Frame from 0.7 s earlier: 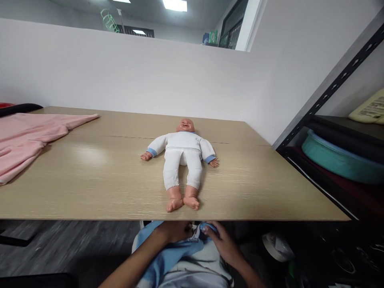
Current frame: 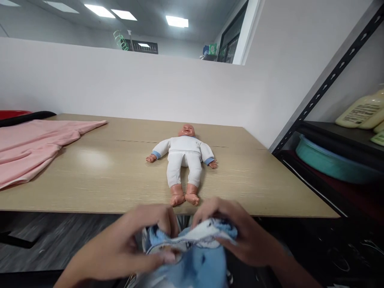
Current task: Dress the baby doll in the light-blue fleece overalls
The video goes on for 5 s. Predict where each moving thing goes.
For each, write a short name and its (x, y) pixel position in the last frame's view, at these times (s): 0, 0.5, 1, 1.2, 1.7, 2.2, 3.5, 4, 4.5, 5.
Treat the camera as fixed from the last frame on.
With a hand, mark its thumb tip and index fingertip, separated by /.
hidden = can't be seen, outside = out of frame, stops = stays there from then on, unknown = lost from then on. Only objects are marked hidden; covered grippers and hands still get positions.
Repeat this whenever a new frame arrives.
light-blue fleece overalls: (192, 256) (194, 191) (186, 174) (186, 166) (184, 162) (186, 174) (182, 190) (186, 174) (190, 172) (193, 173)
left hand: (170, 257)/(162, 244) (180, 184)/(184, 173) (176, 170)/(179, 164) (177, 152)/(182, 153) (167, 174)/(170, 176) (181, 181)/(182, 180) (172, 191)/(174, 186) (170, 169)/(174, 168) (169, 156)/(170, 162) (190, 168)/(188, 161)
right hand: (204, 237)/(199, 228) (196, 182)/(195, 175) (191, 161)/(185, 156) (192, 163)/(181, 156) (194, 159)/(180, 164) (189, 182)/(185, 175) (186, 187)/(179, 173) (187, 175)/(187, 171) (199, 164)/(193, 160) (202, 164)/(197, 160)

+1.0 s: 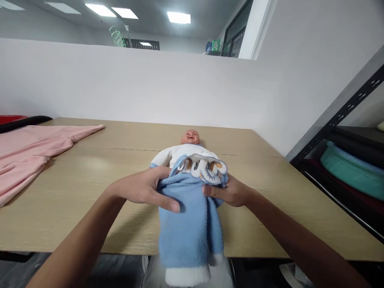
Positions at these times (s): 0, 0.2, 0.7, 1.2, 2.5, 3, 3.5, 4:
light-blue fleece overalls: (191, 212) (192, 198) (189, 195) (191, 206) (185, 220) (190, 199) (196, 196) (199, 198)
left hand: (177, 206)/(181, 192) (179, 181)/(185, 177) (163, 225)/(169, 221) (184, 221)/(186, 212) (173, 220)/(175, 212) (171, 192)/(175, 188) (169, 176)/(170, 182) (195, 191)/(193, 180)
right hand: (197, 193)/(189, 182) (200, 198)/(184, 181) (202, 193)/(183, 192) (196, 223)/(189, 208) (190, 217)/(182, 196) (192, 199)/(191, 195) (207, 186)/(199, 177) (211, 186)/(203, 178)

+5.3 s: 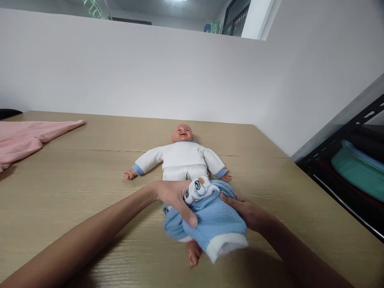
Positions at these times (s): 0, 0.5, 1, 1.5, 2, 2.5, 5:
light-blue fleece overalls: (205, 216) (206, 218) (206, 211) (204, 236) (203, 232) (198, 216) (182, 188)
left hand: (192, 231)/(206, 215) (199, 219)/(199, 214) (209, 227)/(216, 214) (200, 237)/(204, 208) (200, 235)/(206, 202) (196, 226)/(203, 211) (160, 174)/(166, 169)

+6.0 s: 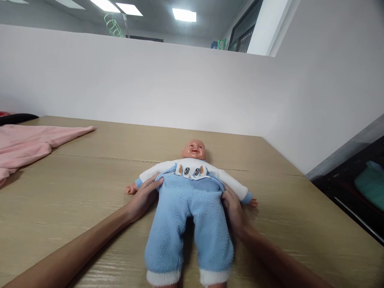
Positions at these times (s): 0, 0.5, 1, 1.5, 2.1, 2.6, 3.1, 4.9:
baby doll in white outfit: (191, 187) (192, 186) (192, 186) (193, 184) (190, 181) (190, 181) (190, 181) (187, 176)
light-blue fleece overalls: (190, 212) (190, 211) (190, 212) (191, 209) (191, 211) (193, 207) (196, 202) (189, 203)
left hand: (165, 178)/(172, 177) (178, 172)/(176, 174) (168, 187)/(171, 183) (168, 176)/(172, 174) (167, 175)/(172, 174) (165, 170)/(167, 175) (162, 169)/(165, 172) (166, 153)/(167, 157)
right hand: (220, 193)/(215, 191) (207, 180)/(208, 178) (215, 193)/(214, 195) (219, 184)/(215, 177) (218, 187)/(218, 190) (209, 164)/(207, 163) (190, 152)/(189, 151) (173, 160)/(174, 161)

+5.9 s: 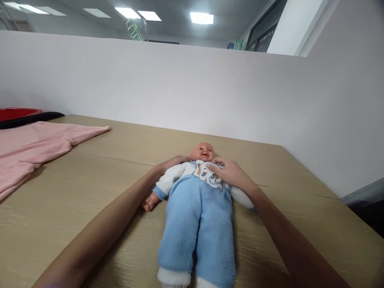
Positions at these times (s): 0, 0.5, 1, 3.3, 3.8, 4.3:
light-blue fleece overalls: (199, 218) (198, 217) (196, 217) (194, 223) stops
left hand: (194, 165)/(193, 167) (184, 171)/(186, 168) (176, 178)/(176, 177) (222, 173)/(221, 170) (216, 167)/(215, 166) (217, 169)/(218, 167)
right hand: (206, 166)/(208, 170) (230, 191)/(230, 179) (245, 205)/(250, 188) unknown

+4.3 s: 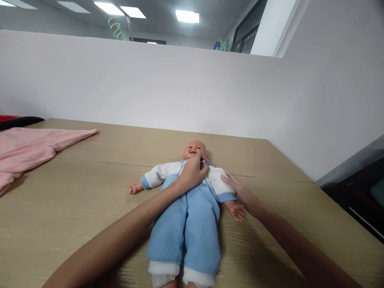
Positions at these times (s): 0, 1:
left hand: (207, 165)/(207, 163) (226, 184)/(220, 184)

